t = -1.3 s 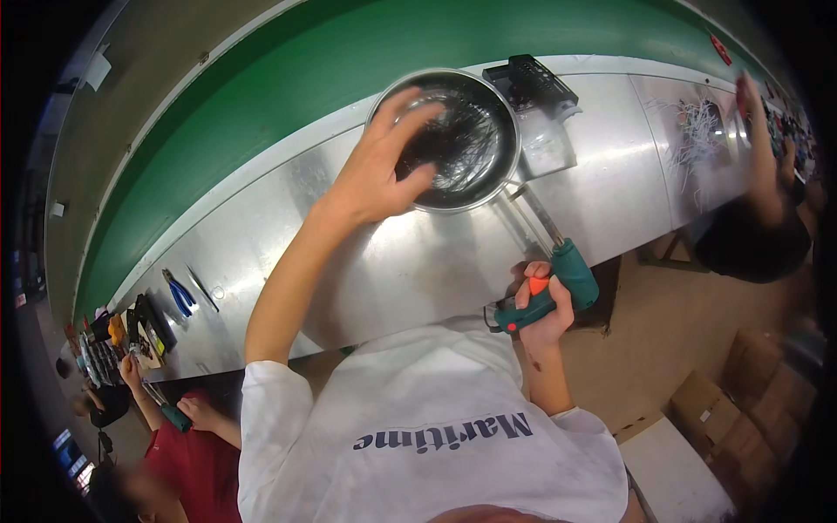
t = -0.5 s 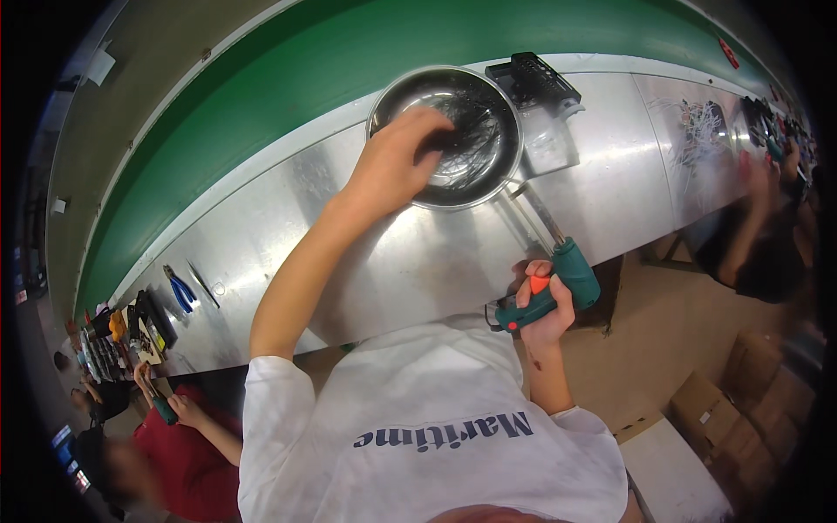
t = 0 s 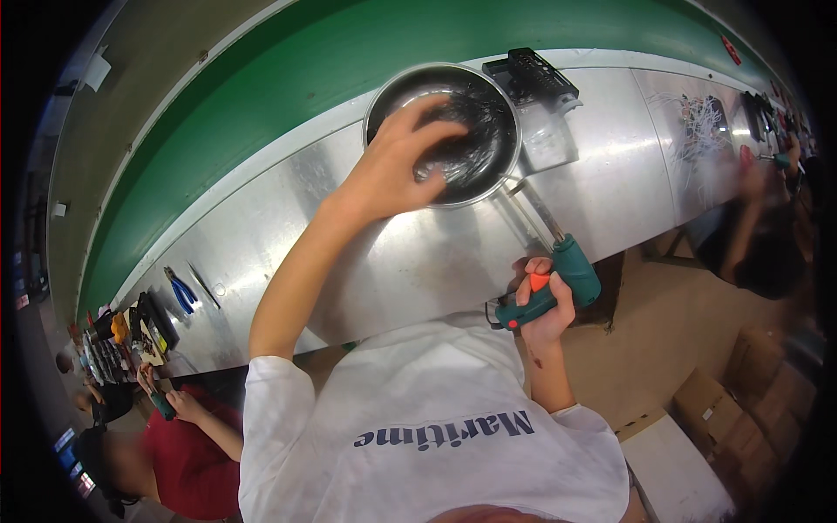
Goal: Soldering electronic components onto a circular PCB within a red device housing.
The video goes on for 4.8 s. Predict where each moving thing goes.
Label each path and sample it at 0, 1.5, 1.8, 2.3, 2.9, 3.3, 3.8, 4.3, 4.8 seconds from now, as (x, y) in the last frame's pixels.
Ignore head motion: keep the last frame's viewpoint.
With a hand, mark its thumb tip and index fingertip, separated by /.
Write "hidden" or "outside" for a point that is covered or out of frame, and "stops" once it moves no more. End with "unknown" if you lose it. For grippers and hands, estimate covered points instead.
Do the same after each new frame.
left hand: (437, 162)/(457, 135) (448, 143)/(442, 108) (449, 157)/(443, 114) (413, 161)/(410, 139) (404, 168)/(399, 163) (401, 169)/(395, 161) (401, 159)/(397, 155) (411, 152)/(406, 143) (408, 151)/(403, 146)

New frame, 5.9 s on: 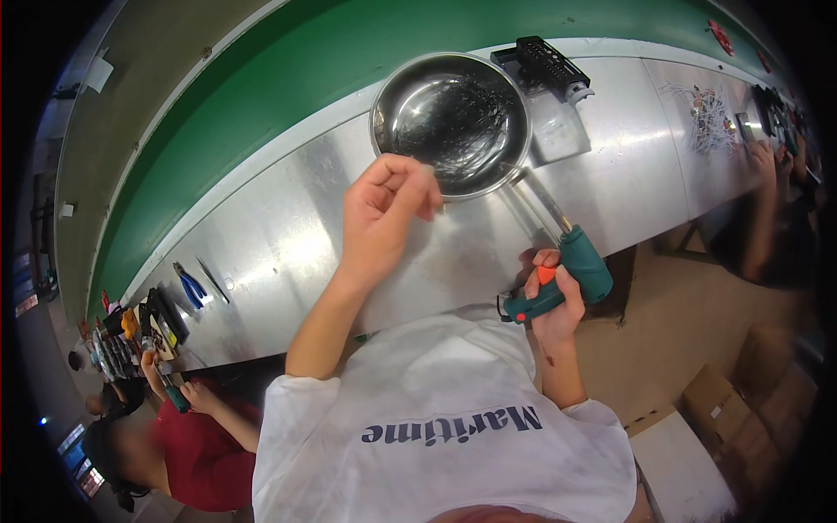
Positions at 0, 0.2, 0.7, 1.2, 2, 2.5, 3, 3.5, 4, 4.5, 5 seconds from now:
teal soldering gun: (581, 261) (583, 264) (572, 290) (569, 293) (576, 283) (595, 274) (597, 266) (596, 265) (594, 265) (596, 264) (575, 260)
short thin black wire: (434, 170) (450, 190) (429, 189) (430, 188) (430, 169) hidden hidden hidden hidden hidden hidden
short thin black wire: hidden hidden hidden hidden hidden hidden hidden hidden (451, 121) (441, 176) (494, 279)
left hand: (421, 176)/(426, 177) (436, 191)/(444, 197) (419, 192)/(417, 186) (421, 191)/(410, 184) (424, 178)/(412, 168) (453, 140)/(448, 122) (454, 170)/(455, 163) (469, 158)/(468, 150) (442, 125)/(443, 123) (434, 178)/(436, 177) (480, 270)/(484, 279)
right hand: (565, 268)/(547, 261) (561, 273)/(545, 263) (539, 305)/(531, 284) (534, 310)/(522, 286) (542, 297)/(532, 276) (573, 277)/(564, 263) (580, 271)/(565, 261) (580, 270)/(564, 261) (578, 270)/(562, 261) (579, 269)/(564, 261) (526, 277)/(535, 245)

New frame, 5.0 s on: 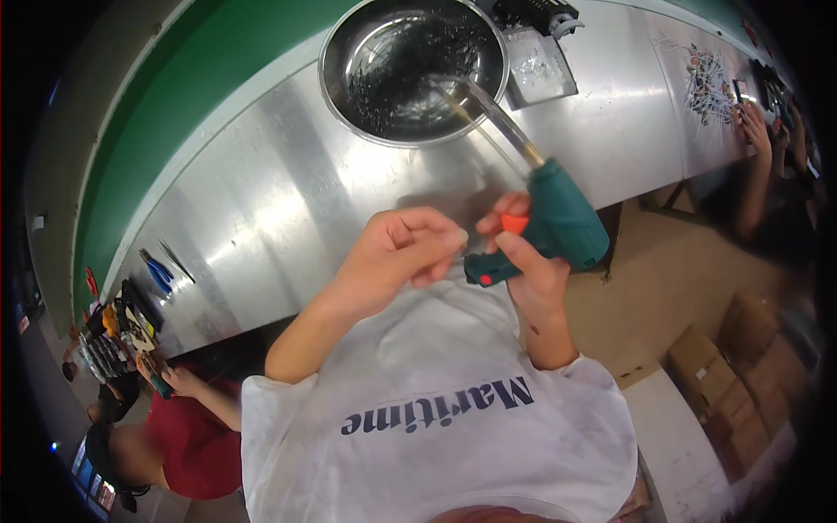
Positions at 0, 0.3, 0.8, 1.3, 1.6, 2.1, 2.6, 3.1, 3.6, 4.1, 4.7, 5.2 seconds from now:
teal soldering gun: (560, 217) (547, 209) (554, 210) (564, 214) (568, 225) (570, 233) (561, 209) (564, 211) (562, 219) (558, 234) (553, 235) (550, 239)
short thin black wire: (467, 238) (471, 255) (451, 257) (460, 255) (454, 261) (454, 262) (460, 289) (457, 277) (477, 265) (469, 269) (466, 267) (465, 261)
left hand: (449, 229)/(455, 238) (459, 257)/(465, 267) (434, 255)/(448, 264) (448, 271)/(451, 262) (445, 274)/(450, 259) (443, 269)/(449, 256) (445, 292)/(454, 280) (446, 287)/(453, 267) (460, 271)/(465, 267) (454, 275)/(457, 275) (452, 278)/(454, 278) (453, 272)/(456, 268)
right hand: (504, 235)/(514, 200) (483, 241)/(500, 201) (488, 241)/(512, 204) (495, 242)/(518, 202) (491, 248)/(519, 209) (487, 256)/(518, 219) (496, 242)/(515, 197) (495, 248)/(518, 207) (488, 249)/(512, 210) (485, 261)/(502, 230) (480, 262)/(497, 236) (471, 266)/(479, 225)

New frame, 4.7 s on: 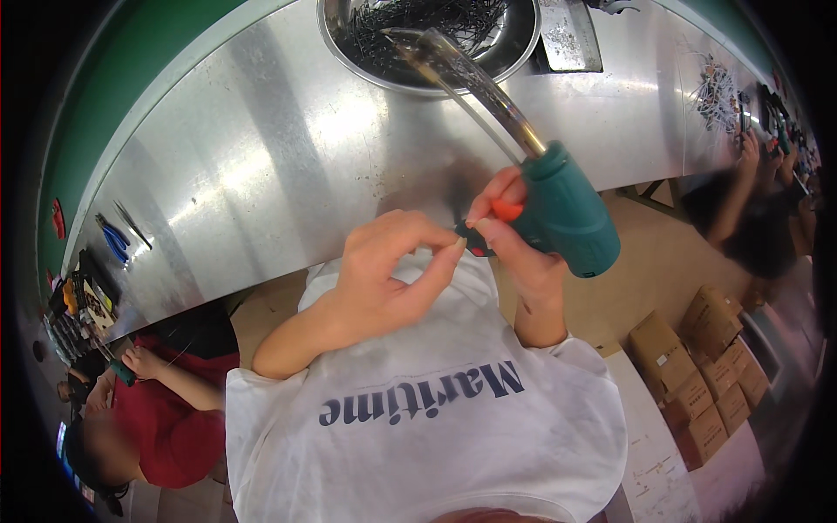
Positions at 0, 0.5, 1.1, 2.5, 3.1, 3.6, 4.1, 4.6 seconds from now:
teal soldering gun: (566, 211) (561, 214) (523, 201) (581, 169) (569, 177) (551, 205) (508, 198) (453, 195)
red round housing with circuit board: (58, 217) (58, 217) (58, 217) (62, 193) (193, 118) (348, 197) (356, 190) (356, 190)
short thin black wire: (466, 235) (465, 229) (442, 225) hidden hidden hidden hidden hidden
left hand: (447, 247)/(451, 247) (450, 240)/(455, 236) (425, 232)/(433, 226) (64, 200)/(71, 166) (172, 132)/(162, 102) (332, 210)/(334, 181) (366, 238)/(368, 223) (374, 253)/(373, 236)
right hand: (482, 231)/(505, 204) (469, 235)/(486, 190) (458, 225)/(474, 178) (499, 171)/(538, 140) (483, 200)/(518, 154) (477, 236)/(508, 177) (435, 237)/(456, 179) (389, 231)/(401, 190)

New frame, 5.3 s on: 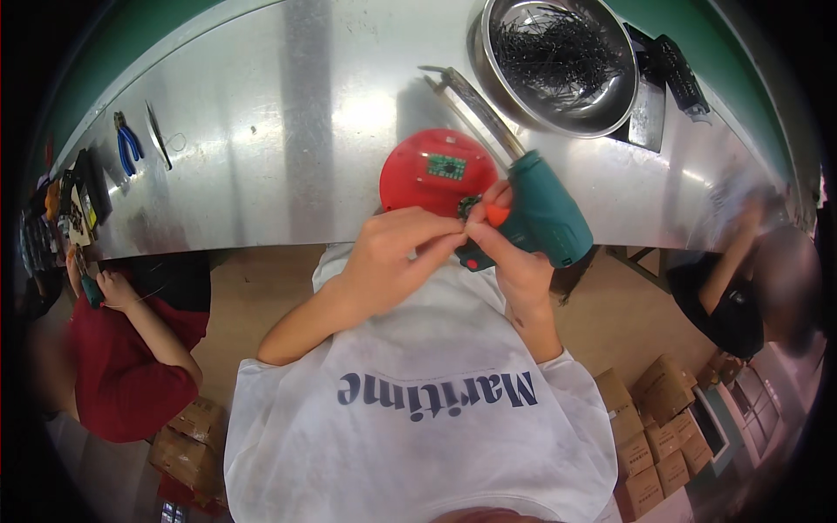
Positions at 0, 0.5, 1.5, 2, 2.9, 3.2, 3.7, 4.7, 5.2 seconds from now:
teal soldering gun: (543, 211) (538, 205) (582, 265) (577, 273) (574, 281) (579, 270) (589, 248) (667, 272) (617, 255)
left hand: (453, 240)/(460, 228) (454, 239)/(459, 231) (438, 195)/(439, 188) (439, 191)/(440, 184) (438, 189)/(439, 182) (439, 190)/(439, 184) (434, 191)/(435, 189) (429, 190)/(426, 183) (415, 187)/(435, 143)
right hand: (474, 232)/(497, 198) (479, 222)/(495, 192) (540, 268)/(540, 256) (531, 281)/(538, 269) (533, 270)/(539, 265) (537, 278)/(541, 257) (563, 261)/(555, 221) (655, 253)/(649, 239) (606, 259)/(591, 236)

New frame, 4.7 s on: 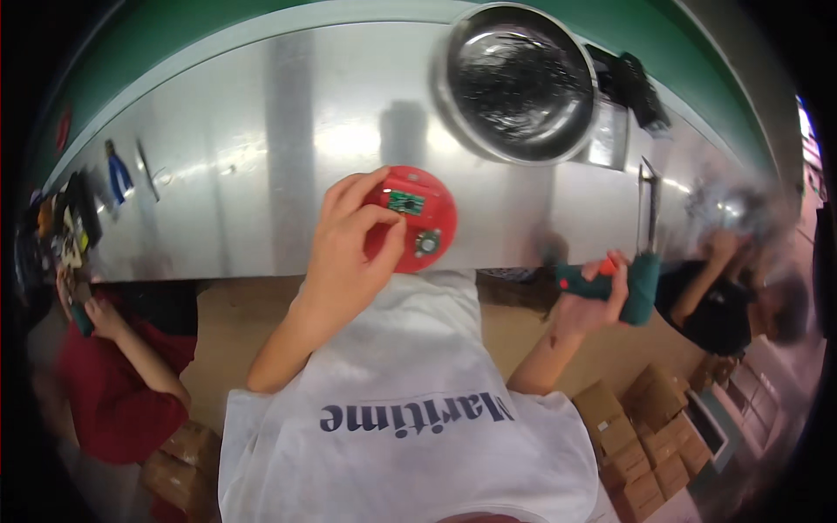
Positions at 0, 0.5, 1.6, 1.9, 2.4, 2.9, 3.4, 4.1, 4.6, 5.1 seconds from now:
teal soldering gun: (636, 286) (584, 272) (590, 275) (583, 275) (583, 265) (578, 260) (578, 259) (527, 225) (556, 233) (517, 223)
red round housing with circuit board: (407, 218) (402, 221) outside outside outside outside outside hidden hidden hidden
red round housing with circuit board: (63, 131) (63, 131) (72, 113) (124, 13) (406, 184) (415, 181) stops
short thin black wire: hidden hidden hidden hidden hidden (504, 82) (479, 218) (441, 295) hidden hidden
left hand: (390, 224)/(387, 218) (377, 222)/(393, 179) (85, 95)/(80, 109) (133, 34)/(128, 32) (367, 238)/(383, 217) (496, 85)/(496, 72) (443, 214)/(468, 208) (423, 290)/(432, 297) (392, 220)/(391, 202) (416, 247)/(425, 233)
right hand: (622, 268)/(616, 255) (574, 277)/(558, 256) (588, 279)/(576, 266) (579, 273)/(567, 258) (576, 266)/(560, 254) (567, 262)/(551, 250) (560, 263)/(543, 245) (464, 259)/(481, 218) (486, 251)/(515, 216) (450, 237)/(477, 200)

